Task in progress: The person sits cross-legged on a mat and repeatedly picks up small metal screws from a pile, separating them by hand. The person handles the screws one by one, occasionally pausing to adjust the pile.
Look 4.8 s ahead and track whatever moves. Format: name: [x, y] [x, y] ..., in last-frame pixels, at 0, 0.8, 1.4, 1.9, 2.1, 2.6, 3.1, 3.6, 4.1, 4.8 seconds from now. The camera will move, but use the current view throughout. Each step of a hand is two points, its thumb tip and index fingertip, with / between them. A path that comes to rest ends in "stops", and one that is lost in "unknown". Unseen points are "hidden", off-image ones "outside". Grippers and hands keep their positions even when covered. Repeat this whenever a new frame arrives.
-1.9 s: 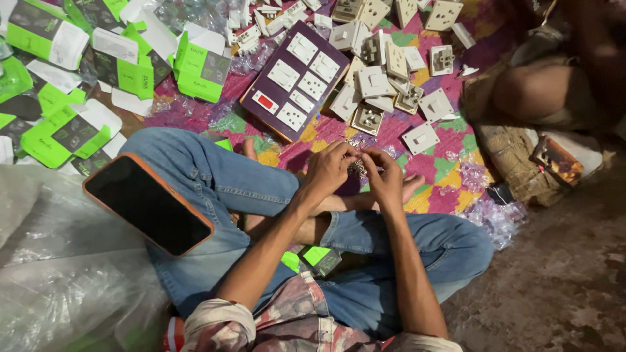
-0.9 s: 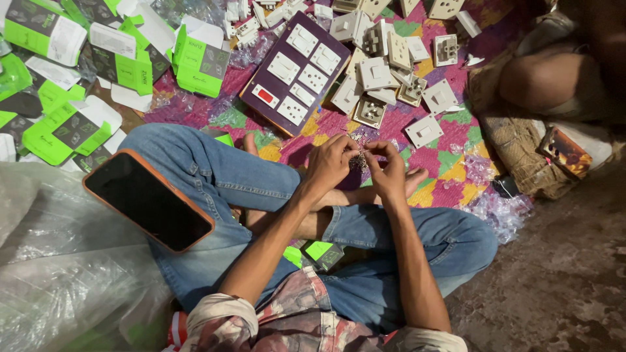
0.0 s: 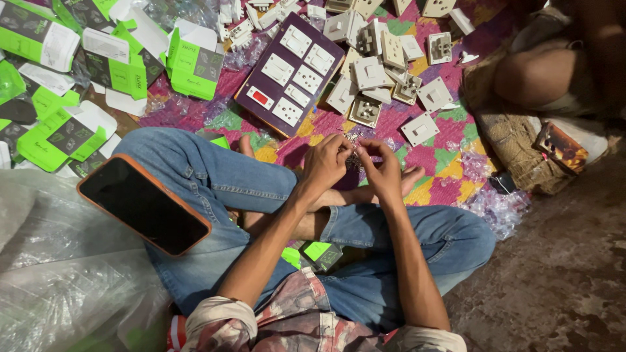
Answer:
left hand: [348, 150]/[347, 148] [350, 150]/[347, 147] [354, 147]/[350, 149] [354, 145]/[348, 151] [351, 142]/[346, 151] [346, 142]/[337, 153] [331, 130]/[334, 144] [330, 131]/[332, 145] [333, 131]/[334, 144] [347, 153]/[347, 144]
right hand: [359, 151]/[363, 145] [357, 152]/[359, 147] [356, 154]/[357, 149] [357, 152]/[358, 148] [357, 153]/[358, 147] [373, 152]/[377, 145] [355, 165]/[362, 155] [342, 162]/[346, 155] [344, 157]/[348, 152] [356, 146]/[355, 145]

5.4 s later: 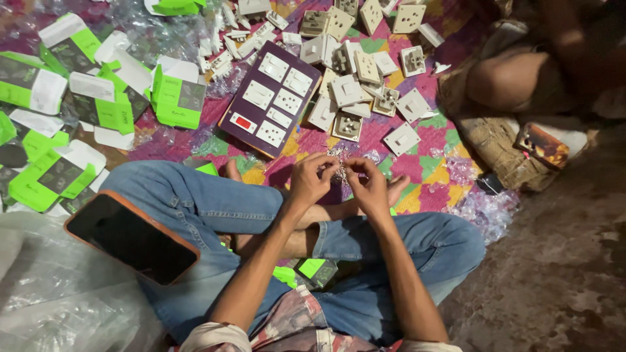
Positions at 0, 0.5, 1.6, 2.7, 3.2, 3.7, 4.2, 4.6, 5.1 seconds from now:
left hand: [335, 165]/[336, 162] [334, 166]/[334, 162] [333, 165]/[333, 163] [333, 166]/[332, 164] [333, 164]/[331, 163] [328, 158]/[322, 157] [318, 155]/[312, 155] [318, 154]/[314, 155] [324, 156]/[318, 158]
right hand: [346, 167]/[346, 161] [344, 166]/[344, 160] [345, 165]/[345, 161] [345, 167]/[348, 161] [364, 159]/[364, 155] [365, 165]/[371, 155] [338, 179]/[340, 169] [352, 167]/[352, 162] [353, 168]/[349, 162]

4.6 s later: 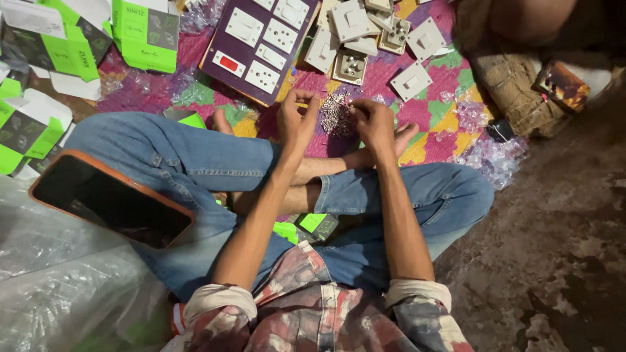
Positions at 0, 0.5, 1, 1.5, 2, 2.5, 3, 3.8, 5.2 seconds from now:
left hand: [317, 95]/[312, 97] [324, 97]/[317, 100] [329, 103]/[324, 102] [339, 113]/[338, 105] [328, 105]/[326, 102] [326, 102]/[323, 99] [339, 110]/[340, 104] [331, 107]/[329, 106] [330, 107]/[327, 107]
right hand: [354, 111]/[354, 105] [355, 111]/[351, 105] [352, 112]/[350, 105] [343, 108]/[343, 110] [341, 114]/[352, 108] [341, 138]/[344, 133] [346, 109]/[343, 109] [346, 106]/[344, 101] [340, 107]/[340, 105]

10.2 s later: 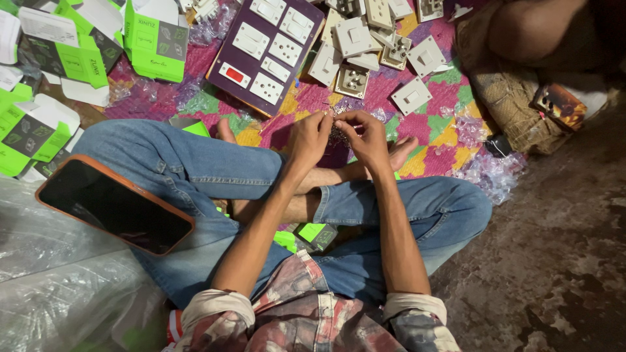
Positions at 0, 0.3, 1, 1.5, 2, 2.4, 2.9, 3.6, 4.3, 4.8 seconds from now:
left hand: [330, 113]/[326, 125] [333, 113]/[328, 127] [316, 100]/[318, 121] [317, 102]/[317, 121] [328, 108]/[323, 121] [338, 122]/[337, 117] [336, 120]/[336, 115] [339, 121]/[338, 116] [338, 121]/[332, 117] [336, 120]/[331, 116]
right hand: [338, 123]/[338, 118] [338, 122]/[342, 121] [350, 144]/[357, 135] [350, 149]/[354, 140] [348, 131]/[352, 127] [344, 122]/[344, 113] [343, 124]/[343, 113] [347, 121]/[344, 118] [344, 117]/[341, 125] [342, 118]/[340, 128]

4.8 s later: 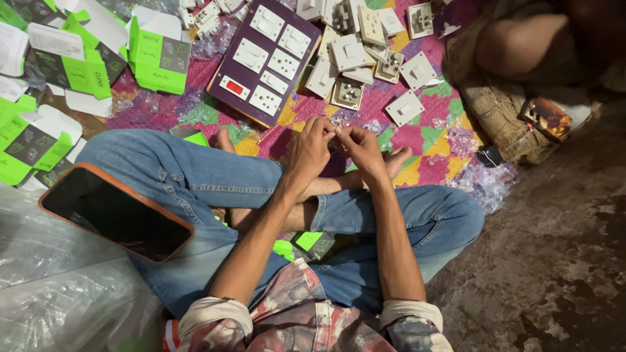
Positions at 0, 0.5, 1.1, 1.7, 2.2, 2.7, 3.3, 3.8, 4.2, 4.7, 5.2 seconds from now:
right hand: [339, 131]/[336, 140] [337, 133]/[335, 133] [339, 130]/[336, 128] [337, 133]/[335, 130] [341, 129]/[339, 126] [340, 129]/[336, 129] [335, 134]/[332, 130] [334, 134]/[332, 133] [337, 132]/[340, 130] [346, 151]/[356, 144] [341, 154]/[345, 148]

